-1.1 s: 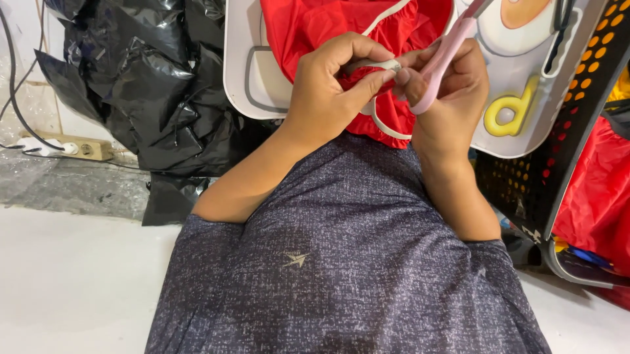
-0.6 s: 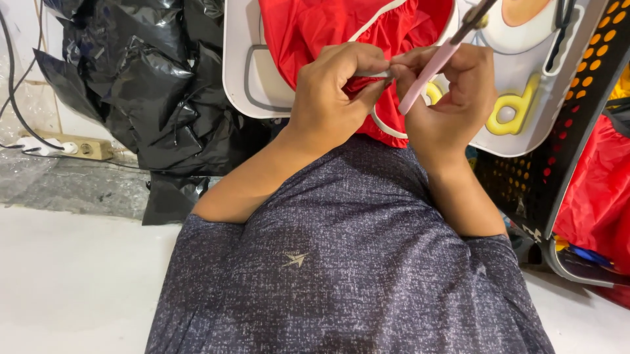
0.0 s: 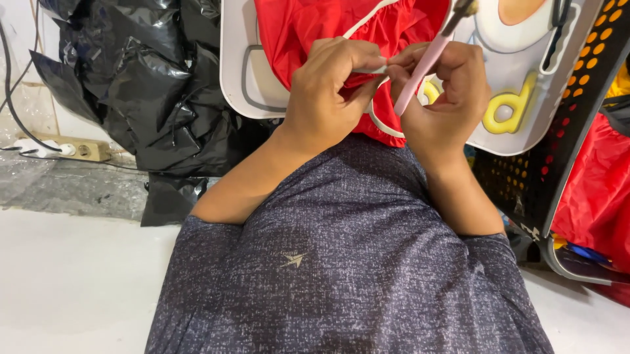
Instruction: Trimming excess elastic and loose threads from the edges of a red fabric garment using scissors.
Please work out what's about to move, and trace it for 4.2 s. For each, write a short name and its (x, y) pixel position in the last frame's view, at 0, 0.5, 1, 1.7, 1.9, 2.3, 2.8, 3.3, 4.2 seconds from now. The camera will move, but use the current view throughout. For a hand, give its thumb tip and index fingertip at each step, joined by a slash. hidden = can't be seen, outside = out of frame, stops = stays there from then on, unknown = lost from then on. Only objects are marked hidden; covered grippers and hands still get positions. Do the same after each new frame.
pink-handled scissors: (448, 31) (495, 37) (424, 96) (404, 100) (404, 98) (429, 95) (398, 104) (397, 105) (395, 110)
red garment with white elastic: (356, 28) (363, 33) (354, 33) (350, 28) (351, 27) (352, 28) (349, 23) (348, 17) (346, 22)
left hand: (383, 82)/(378, 67) (377, 72)/(372, 64) (361, 63)/(353, 50) (353, 61)/(346, 52) (353, 59)/(348, 51) (356, 54)/(346, 44) (348, 55)/(339, 56) (347, 47)/(341, 53) (343, 51)/(327, 52)
right hand: (390, 69)/(426, 53) (422, 70)/(466, 62) (396, 137)/(430, 125) (393, 143)/(418, 132) (398, 139)/(419, 131) (392, 145)/(428, 130) (383, 149)/(413, 138) (388, 148)/(411, 139) (374, 162)/(404, 145)

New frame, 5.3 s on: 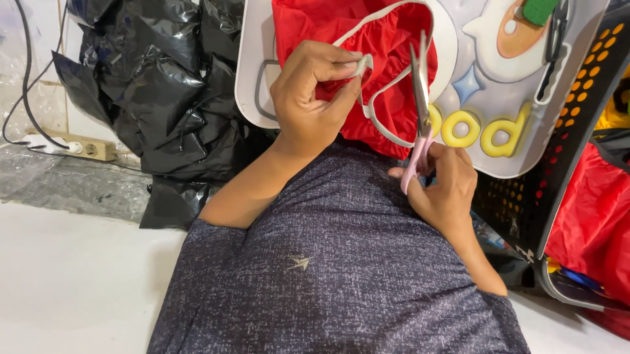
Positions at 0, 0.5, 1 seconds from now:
left hand: (362, 69)/(351, 74) (362, 69)/(348, 54) (359, 70)/(356, 51)
right hand: (392, 164)/(421, 152) (395, 162)/(424, 147) (403, 159)/(429, 140)

